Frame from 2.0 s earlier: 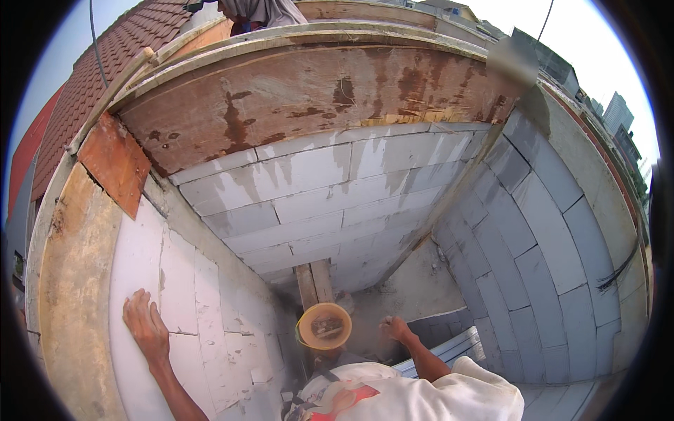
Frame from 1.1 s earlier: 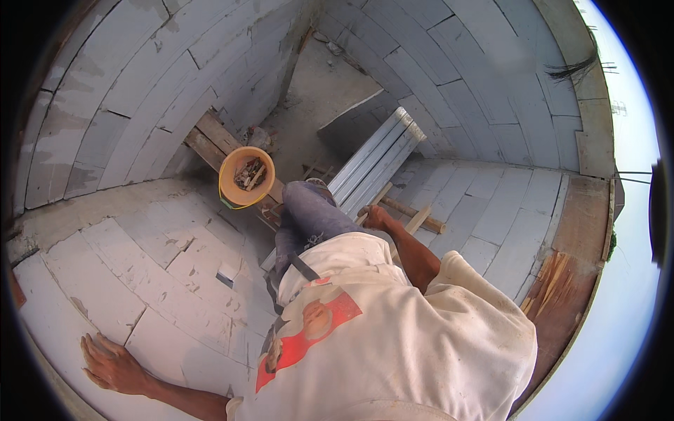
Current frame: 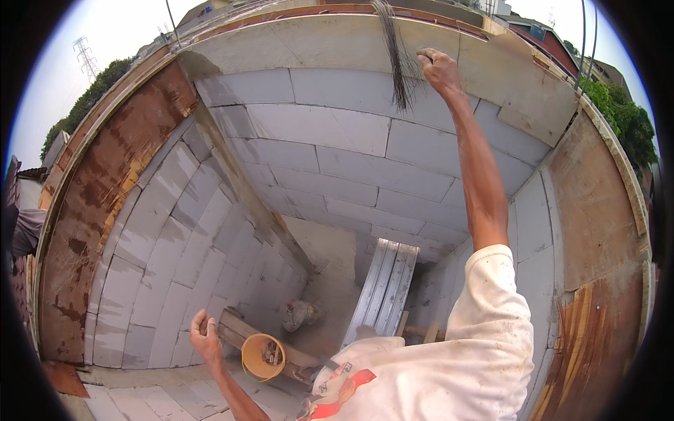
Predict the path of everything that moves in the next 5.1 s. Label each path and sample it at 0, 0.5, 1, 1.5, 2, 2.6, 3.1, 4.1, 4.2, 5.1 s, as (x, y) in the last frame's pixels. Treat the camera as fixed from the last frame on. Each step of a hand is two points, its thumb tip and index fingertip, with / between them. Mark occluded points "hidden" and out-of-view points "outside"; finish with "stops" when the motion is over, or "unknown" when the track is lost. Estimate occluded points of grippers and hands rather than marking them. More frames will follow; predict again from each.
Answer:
thin tie wire strand: hidden hidden hidden hidden (374, 289) (271, 361) (195, 352) (146, 403) (146, 404) (166, 403)
left hand: (209, 322)/(202, 313) (363, 75)/(335, 75) (396, 36)/(388, 47) (398, 34)/(381, 41) (376, 283)/(370, 283) (274, 418)/(273, 418) (246, 382)/(242, 385) (146, 413)/(138, 410) (145, 413)/(137, 410) (150, 408)/(155, 400)
right hand: (420, 56)/(420, 50) (418, 42)/(415, 42) (429, 84)/(425, 83) (422, 346)/(426, 347) (383, 296)/(381, 293) (274, 266)/(275, 264) (166, 329)/(169, 329) (145, 397)/(149, 397) (146, 401)/(150, 400) (168, 400)/(172, 402)

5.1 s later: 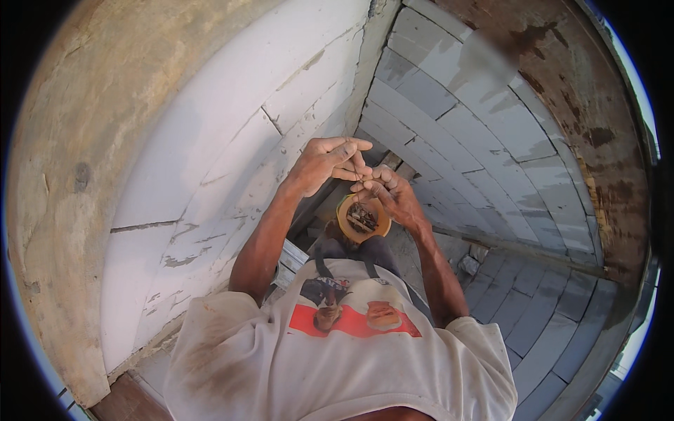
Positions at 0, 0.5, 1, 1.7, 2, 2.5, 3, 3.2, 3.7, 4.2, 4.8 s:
thin tie wire strand: (363, 177) (348, 166) (385, 159) (401, 96) (385, 116) (362, 133) (396, 105) (428, 85) hidden hidden hidden
left hand: (354, 143)/(365, 148) (345, 149)/(350, 164) (358, 139)/(379, 138) (385, 85)/(390, 82) (375, 113)/(384, 109) (344, 126)/(354, 120) (379, 91)/(387, 93) (408, 69)/(421, 70) unknown
right hand: (369, 182)/(363, 183) (354, 180)/(343, 177) (400, 163)/(377, 180) (445, 87)/(439, 57) unknown

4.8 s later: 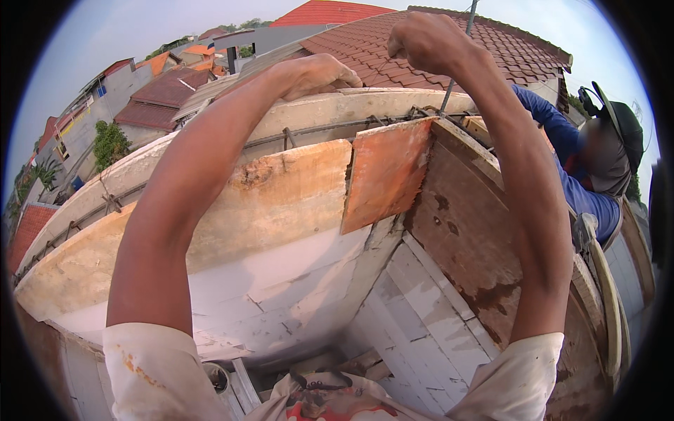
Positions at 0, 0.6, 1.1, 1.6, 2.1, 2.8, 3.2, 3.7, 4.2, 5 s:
thin tie wire strand: (384, 63) (377, 70) (482, 16) (501, 10) outside outside (363, 73) (365, 51) (517, 30) (382, 101)
left hand: (355, 81)/(362, 87) (367, 91)/(366, 88) (344, 82)/(356, 84) (335, 105)/(343, 108) (340, 108)/(348, 110) (348, 71)/(341, 79) (356, 76)/(361, 72) (357, 93)/(366, 75) (366, 91)/(369, 87) (369, 90)/(369, 89)
right hand: (411, 46)/(399, 48) (407, 52)/(394, 58) (377, 81)/(370, 82) (377, 81)/(369, 82) (392, 71)/(376, 74) (373, 66)/(375, 70) (384, 67)/(382, 69) (381, 48)/(376, 52) (404, 87)/(405, 92) (401, 105)/(409, 111)

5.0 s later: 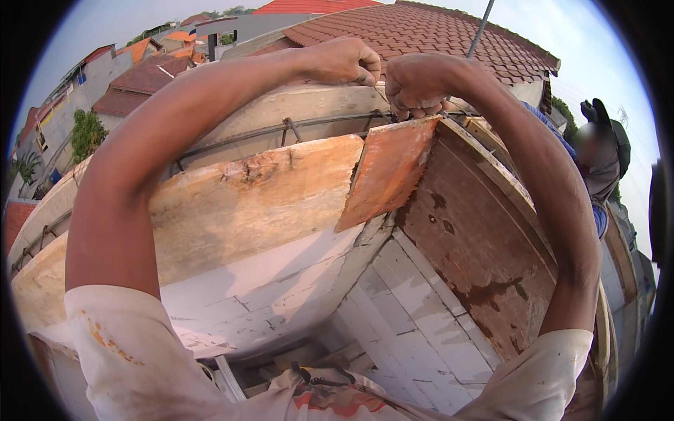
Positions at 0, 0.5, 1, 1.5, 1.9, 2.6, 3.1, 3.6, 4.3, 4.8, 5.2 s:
thin tie wire strand: (383, 95) (517, 47) (453, 12) (502, 68) (539, 127) (409, 142) (405, 160) (403, 181) (365, 152) (338, 190) (343, 202)
left hand: (371, 82)/(369, 81) (368, 81)/(371, 80) (359, 78)/(366, 75) (348, 75)/(367, 57) (347, 73)/(373, 55) (365, 144)/(338, 104) (369, 131)/(337, 73) (369, 135)/(320, 76) (321, 164)/(302, 77) (314, 165)/(302, 82) (330, 169)/(316, 114)
right hand: (404, 101)/(410, 107) (372, 75)/(382, 87) (364, 75)/(376, 86) (374, 58)/(378, 70) (414, 86)/(417, 93) (416, 155)/(393, 141) (414, 172)/(392, 151) (412, 192)/(389, 161) (370, 176)/(354, 163) (337, 218)/(339, 179) (345, 221)/(324, 203)

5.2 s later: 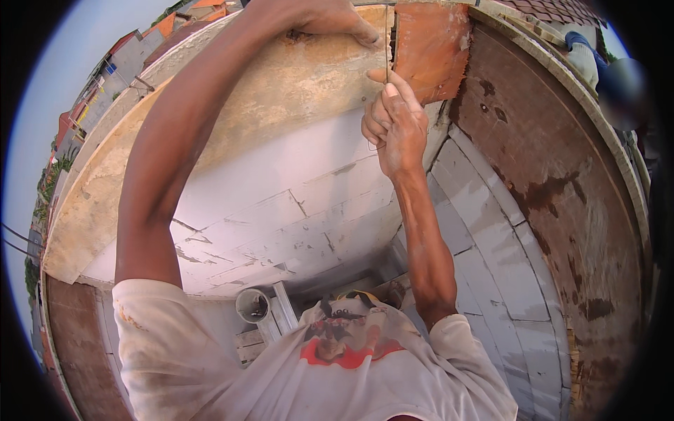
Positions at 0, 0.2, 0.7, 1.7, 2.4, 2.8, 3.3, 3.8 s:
thin tie wire strand: (388, 72) (387, 83) (384, 98) (404, 116) (393, 84) (380, 71) (391, 74) (388, 76)
left hand: (370, 39)/(351, 3) (389, 55)/(414, 24) (373, 91)/(377, 86) (400, 101)/(387, 88) (394, 79)/(397, 61) (373, 37)/outside (355, 40)/outside (356, 36)/outside
right hand: (391, 87)/(370, 76) (390, 94)/(370, 91) (392, 112)/(370, 115) (414, 138)/(397, 153) (408, 95)/(390, 87) (388, 86)/(367, 88) (393, 98)/(373, 83) (384, 106)/(377, 85)

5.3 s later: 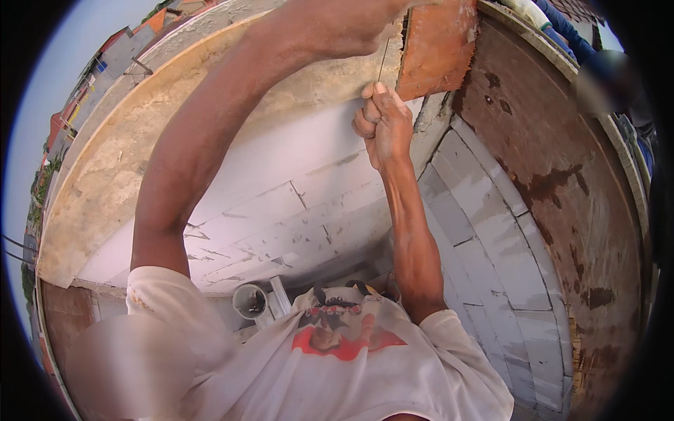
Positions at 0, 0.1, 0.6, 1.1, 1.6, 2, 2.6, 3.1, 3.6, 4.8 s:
thin tie wire strand: (382, 65) (385, 81) (383, 88) (362, 89) (369, 88) (383, 99) hidden hidden hidden hidden
left hand: (389, 17)/outside (383, 60)/(397, 53) (380, 73)/(386, 70) (355, 73)/(374, 73) (355, 79)/(371, 76) (373, 81)/(379, 80) (341, 306)/(327, 296) (337, 329)/(318, 336) (327, 333)/(321, 338) (314, 338)/(310, 341)
right hand: (381, 89)/(366, 98) (382, 85)/(368, 95) (385, 96)/(370, 107) (362, 96)/(359, 109) (370, 98)/(367, 113) (384, 108)/(377, 114) (440, 147)/(392, 140) (329, 300)/(332, 298) (273, 295)/(275, 295) (258, 290)/(257, 288)

